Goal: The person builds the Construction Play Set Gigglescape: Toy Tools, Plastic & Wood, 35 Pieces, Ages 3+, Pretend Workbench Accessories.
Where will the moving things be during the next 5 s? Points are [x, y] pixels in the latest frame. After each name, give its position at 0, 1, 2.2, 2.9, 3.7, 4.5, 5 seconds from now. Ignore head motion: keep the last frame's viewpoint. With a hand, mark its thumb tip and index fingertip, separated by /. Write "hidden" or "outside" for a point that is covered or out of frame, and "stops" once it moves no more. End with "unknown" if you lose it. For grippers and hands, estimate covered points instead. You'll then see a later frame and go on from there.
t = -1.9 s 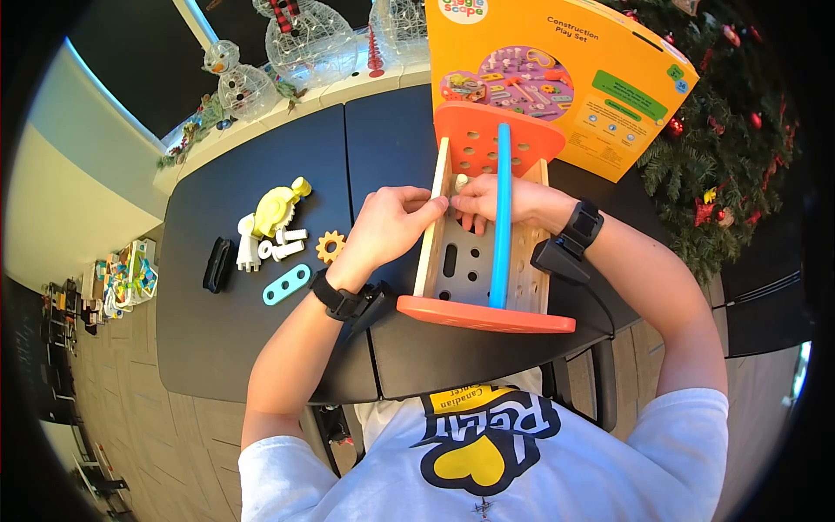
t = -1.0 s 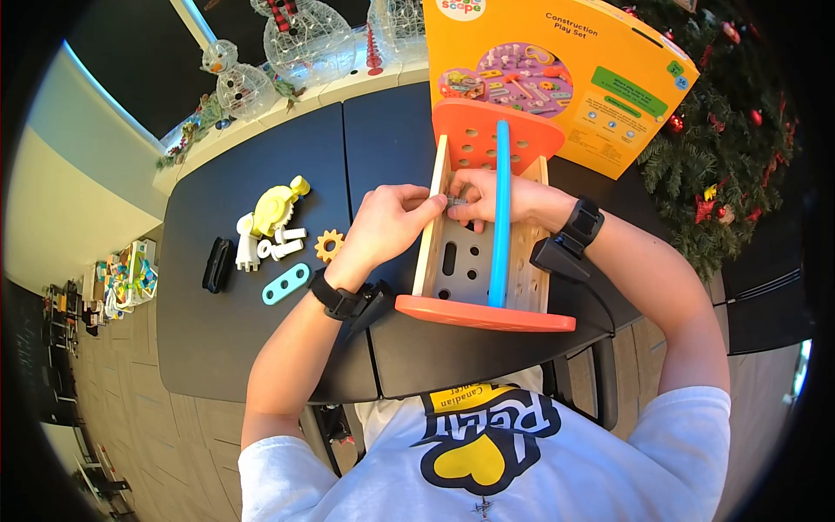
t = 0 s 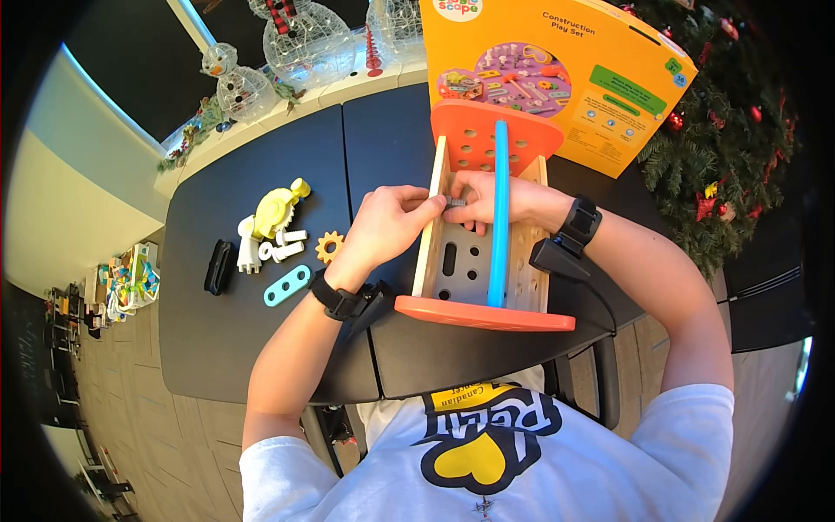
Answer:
wooden toy toolbox with orange ends and blue handle: [484, 234] [484, 232] [441, 208] [425, 177] [446, 163] [453, 176] [453, 176]
gray toy bolt: [450, 202] [443, 202] hidden [430, 101] [485, 169] [488, 215] [488, 215]
left hand: [440, 199]/[427, 198] [435, 195]/[424, 193] [321, 202]/[324, 191] [297, 165]/[326, 168] [352, 245]/[340, 174] [278, 248]/[268, 235] [281, 264]/[274, 251]
right hand: [444, 206]/[457, 209] [458, 207]/[465, 201] [563, 151]/[549, 147] [548, 96]/[507, 112] [542, 224]/[547, 153] [550, 206]/[541, 187] [329, 290]/[316, 257]

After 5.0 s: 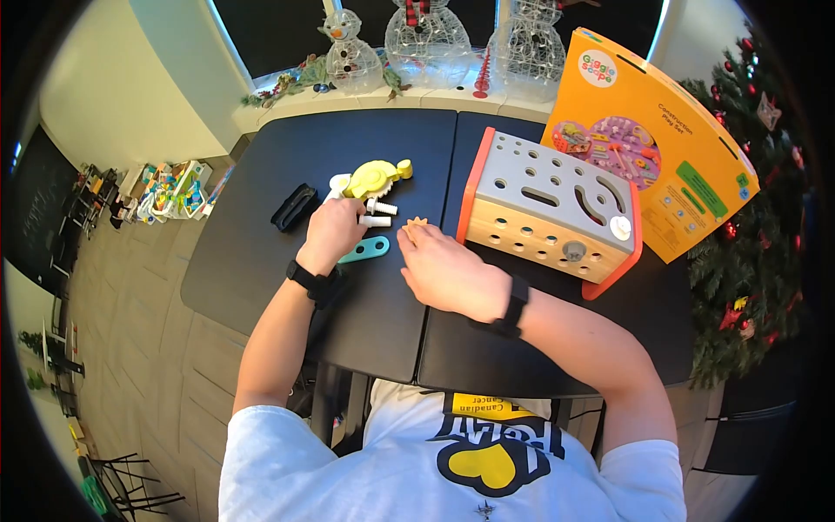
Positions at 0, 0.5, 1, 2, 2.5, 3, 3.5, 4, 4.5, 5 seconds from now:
orange toy gear: [416, 226] [415, 225] [413, 225] [511, 264] [523, 257] [531, 246] [536, 245] [534, 242] [535, 241] [526, 234]
white toy bolt: [373, 222] [374, 222] [391, 226] [512, 256] [522, 250] [523, 250] [527, 249] [524, 245] stops
left hand: [362, 228]/[359, 214] [358, 230]/[355, 213] [380, 240]/[376, 213] [507, 283]/[506, 253] [511, 266]/[543, 212] [514, 260]/[553, 205] [517, 251]/[544, 209] [518, 252]/[545, 209] [521, 250]/[548, 208] [459, 150]/[454, 138]
right hand: [409, 266]/[408, 232] [409, 253]/[411, 238] [425, 220]/[411, 203] [513, 282]/[519, 257] [524, 275]/[533, 253] [534, 260]/[541, 245] [539, 257]/[545, 248] [537, 256]/[545, 254] [538, 256]/[548, 248] [607, 224]/[623, 192]

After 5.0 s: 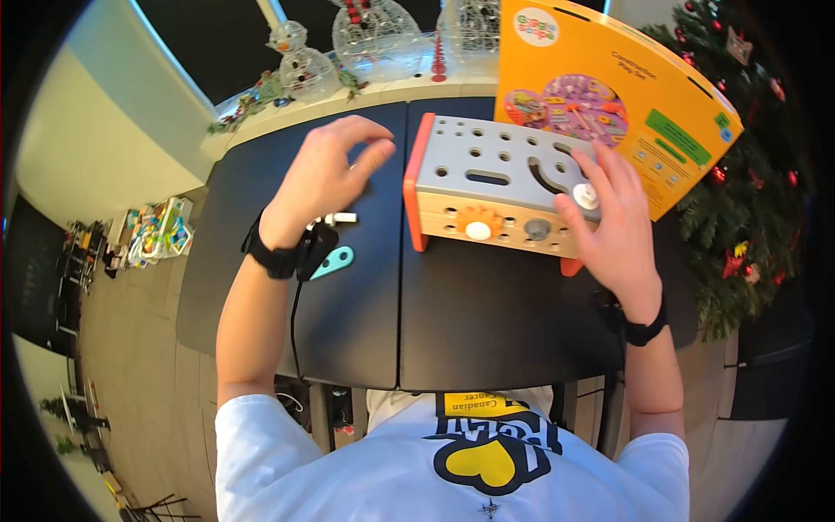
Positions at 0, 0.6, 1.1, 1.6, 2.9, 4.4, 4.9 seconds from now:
wooden toy toolbox with orange ends and blue handle: [502, 189] [489, 196] [487, 202] [485, 207] [485, 209] [499, 217] [505, 218]
orange toy gear: [479, 223] [478, 240] [480, 248] [482, 257] [486, 256] [526, 259] [520, 260]
white toy bolt: [478, 231] [480, 250] [482, 258] [483, 267] [491, 265] [533, 267] [527, 268]
white toy bolt: [342, 218] [342, 218] [342, 218] [342, 218] [342, 218] [410, 207] [417, 206]
yellow toy circular saw: [325, 193] [325, 193] [323, 108] [397, 129] [436, 141] [513, 144] [501, 147]
gray toy bolt: [536, 230] [536, 232] [536, 236] [536, 239] [541, 237] [572, 236] [567, 236]
left hand: [388, 149]/[384, 137] [308, 215]/[292, 197] [309, 146]/[291, 120] [395, 146]/[384, 90] [358, 179]/[355, 149] [410, 221]/[406, 200] [421, 229]/[422, 156]
right hand: [569, 196]/[582, 157] [564, 182]/[546, 159] unknown

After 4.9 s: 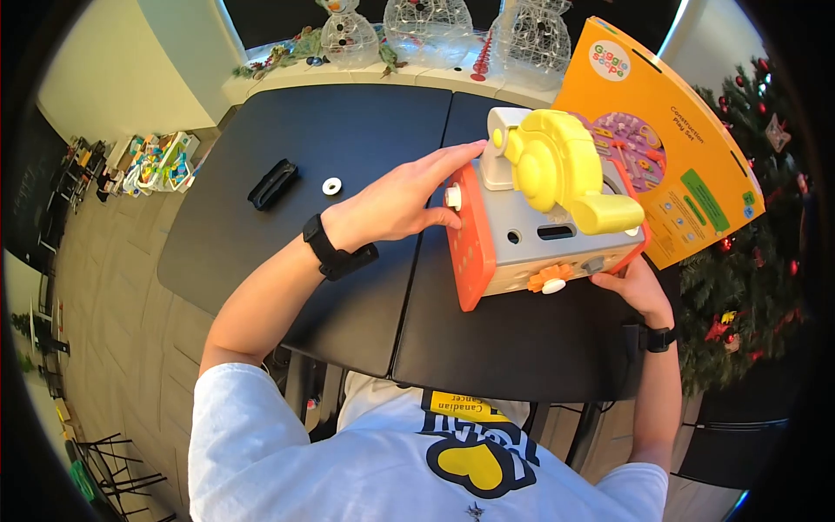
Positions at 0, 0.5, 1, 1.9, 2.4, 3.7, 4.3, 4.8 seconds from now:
wooden toy toolbox with orange ends and blue handle: [543, 232] [542, 218] [530, 218] stops
orange toy gear: [549, 277] [542, 240] [514, 169] stops
white toy bolt: [553, 286] [547, 245] [517, 156] stops
white toy bolt: [453, 197] [438, 182] [442, 205] stops
yellow toy circular saw: [555, 163] [492, 86] [467, 105] [467, 119] stops
white toy nut: [331, 187] [331, 187] [331, 187] [335, 184] [438, 159] [464, 216] stops
gray toy bolt: [595, 265] [592, 233] [565, 175] [558, 174] stops
left hand: [457, 222]/[481, 150] [451, 205]/[458, 139] [438, 201]/[447, 179] [340, 191]/[335, 169] [431, 187]/[434, 141] [426, 199]/[423, 200] [425, 203]/[421, 203] [426, 208]/[422, 207]
right hand: [594, 279]/[597, 247] [609, 248]/[610, 231] [628, 219]/[606, 207] [631, 222]/[635, 198] [510, 244]/[510, 203] [469, 218]/[467, 206] [469, 214]/[462, 204] [467, 221]/[463, 214]

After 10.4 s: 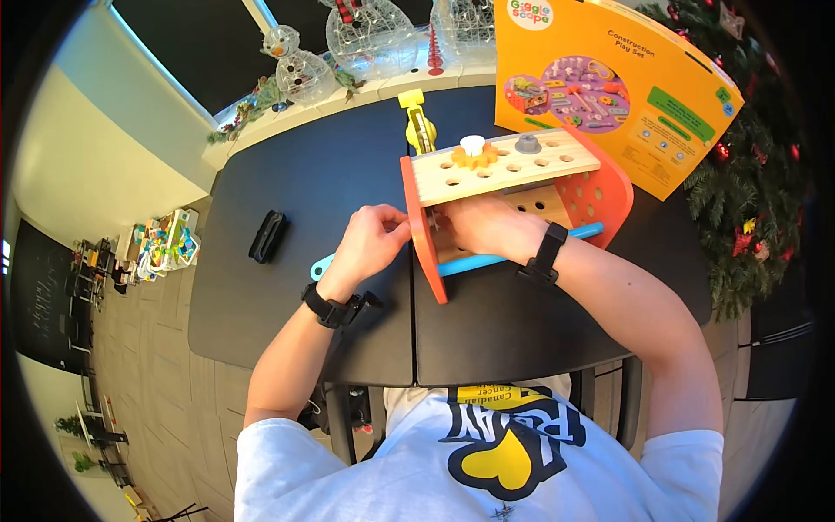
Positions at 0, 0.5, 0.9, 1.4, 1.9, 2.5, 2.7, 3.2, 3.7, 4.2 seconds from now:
left hand: [415, 222]/[405, 224] [415, 223]/[405, 225] [415, 223]/[406, 225] [413, 224]/[406, 225] [415, 224]/[405, 227] [415, 225]/[405, 225] [415, 225]/[405, 225] [417, 224]/[405, 225] [414, 222]/[408, 224] [398, 173]/[415, 193]
right hand: [448, 222]/[444, 212] [441, 222]/[436, 209] [439, 224]/[436, 216] [440, 221]/[437, 210] [440, 230]/[438, 217] [440, 227]/[437, 214] [436, 227]/[432, 211] [432, 228]/[433, 217] [443, 224]/[439, 214] [627, 120]/[628, 117]

